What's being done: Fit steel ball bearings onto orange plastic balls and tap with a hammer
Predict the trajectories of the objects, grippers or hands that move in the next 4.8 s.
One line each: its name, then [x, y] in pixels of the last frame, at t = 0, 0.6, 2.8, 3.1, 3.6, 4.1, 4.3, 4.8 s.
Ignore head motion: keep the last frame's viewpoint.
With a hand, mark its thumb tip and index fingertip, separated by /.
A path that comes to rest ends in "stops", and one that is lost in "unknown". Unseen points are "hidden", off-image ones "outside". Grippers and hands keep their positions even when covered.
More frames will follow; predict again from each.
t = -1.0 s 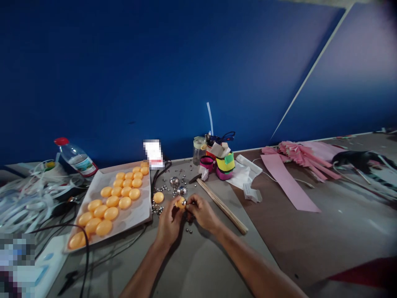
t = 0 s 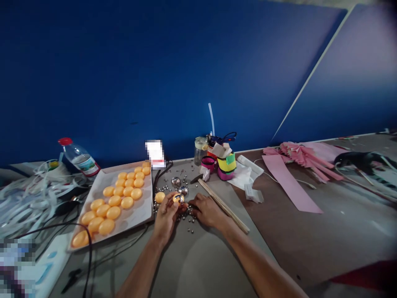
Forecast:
left hand: [177, 202]/[176, 194] [177, 202]/[176, 194] [173, 200]/[176, 195] [175, 201]/[177, 196] [175, 200]/[176, 195] [178, 202]/[179, 197] [180, 203]/[181, 197] [182, 205]/[184, 199]
right hand: [193, 208]/[189, 205] [194, 198]/[192, 199] unknown

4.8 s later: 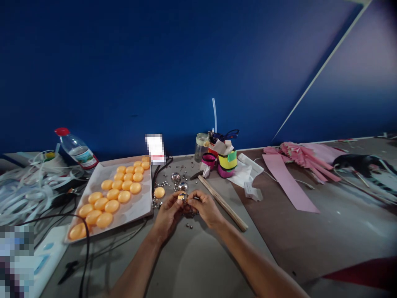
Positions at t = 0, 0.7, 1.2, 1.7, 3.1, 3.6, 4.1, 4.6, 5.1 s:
left hand: [182, 200]/[184, 195] [175, 197]/[177, 191] [175, 196]/[177, 191] [174, 196]/[176, 191] [179, 199]/[181, 193] [182, 200]/[183, 195] [184, 201]/[184, 195] [176, 198]/[179, 191] [176, 198]/[178, 190]
right hand: [188, 201]/[190, 201] [194, 203]/[189, 201] [192, 204]/[188, 205] [191, 207]/[188, 208] [191, 198]/[193, 199] [188, 201]/[191, 202] [187, 200]/[191, 199] [196, 201]/[192, 197] [195, 198]/[192, 200]

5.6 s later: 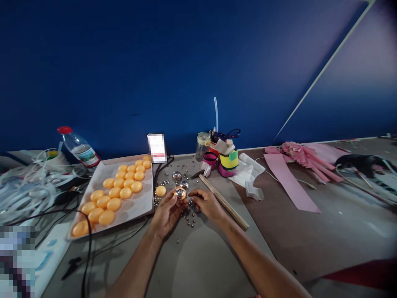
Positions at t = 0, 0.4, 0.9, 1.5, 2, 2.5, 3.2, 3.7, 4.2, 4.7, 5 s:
orange plastic ball with steel bearings: [180, 194] [181, 194] [181, 194] [180, 194] [181, 194] [183, 195] [184, 197] [184, 198] [179, 192] [173, 192] [169, 191]
wooden-handled hammer: [220, 199] [220, 199] [220, 199] [220, 199] [220, 199] [220, 199] [220, 199] [220, 199] [220, 197] [217, 191] [203, 196]
left hand: [178, 196]/[180, 189] [178, 196]/[180, 189] [178, 196]/[180, 189] [178, 196]/[180, 189] [180, 197]/[181, 189] [181, 198]/[183, 190] [183, 199]/[184, 192] [185, 200]/[186, 192] [176, 196]/[178, 186] [172, 193]/[173, 186] [165, 190]/[168, 190]
right hand: [192, 198]/[188, 197] [196, 196]/[191, 196] [193, 204]/[191, 203] [195, 200]/[192, 201] [193, 193]/[189, 195] [192, 198]/[191, 196] [191, 199]/[189, 200] [192, 200]/[192, 201] [210, 188]/[208, 178] [214, 187]/[211, 185] [201, 193]/[202, 199]

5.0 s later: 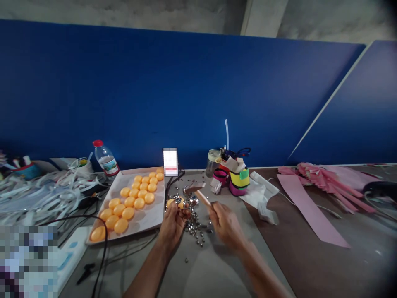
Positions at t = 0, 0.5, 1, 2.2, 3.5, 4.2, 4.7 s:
orange plastic ball with steel bearings: [181, 204] [179, 205] [180, 206] [187, 206] [190, 209] [192, 210] [193, 211]
wooden-handled hammer: [214, 212] [208, 213] [206, 216] [230, 210] [231, 216] stops
left hand: [178, 202]/[180, 203] [175, 201]/[179, 201] [177, 203]/[179, 197] [183, 206]/[185, 196] [188, 209]/[189, 200] [191, 211]/[192, 201] [193, 213]/[194, 204]
right hand: [211, 209]/[212, 216] [207, 212]/[208, 219] [208, 212]/[209, 220] [222, 204]/[219, 199] [211, 209]/[208, 211] [200, 215]/[201, 214] [200, 216]/[200, 215]

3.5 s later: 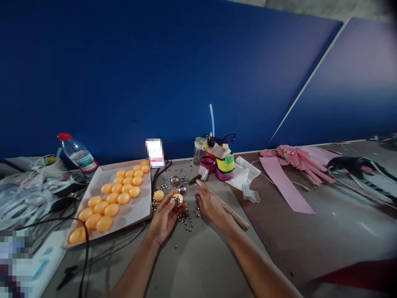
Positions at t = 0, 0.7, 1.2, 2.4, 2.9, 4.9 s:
right hand: [199, 197]/[196, 199] [188, 204]/[188, 203] [187, 205]/[188, 204] [198, 200]/[196, 202] [187, 206]/[189, 205] [191, 208]/[188, 208]

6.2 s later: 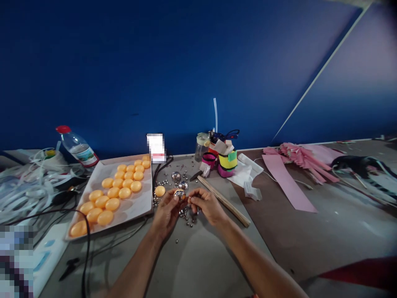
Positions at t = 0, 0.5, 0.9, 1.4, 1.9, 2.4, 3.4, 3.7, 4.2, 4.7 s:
orange plastic ball with steel bearings: [180, 195] [182, 196] [182, 197] [183, 197] [177, 193] [168, 192] [168, 191] [170, 191] [172, 192] [174, 191]
wooden-handled hammer: [220, 197] [220, 197] [220, 197] [220, 197] [219, 195] [197, 198] [203, 195] [215, 191] stops
left hand: [179, 196]/[178, 191] [182, 199]/[181, 193] [183, 199]/[182, 194] [181, 198]/[182, 193] [175, 196]/[175, 187] [165, 190]/[167, 189] [167, 191]/[167, 184] [168, 192]/[167, 185] [171, 193]/[171, 186] [172, 193]/[172, 185]
right hand: [190, 199]/[190, 197] [188, 201]/[188, 201] [188, 200]/[190, 200] [200, 190]/[198, 189] [213, 190]/[211, 189] [197, 195]/[198, 201] [200, 190]/[200, 198] [209, 186]/[208, 187] [207, 188]/[207, 187] [200, 199]/[194, 198]

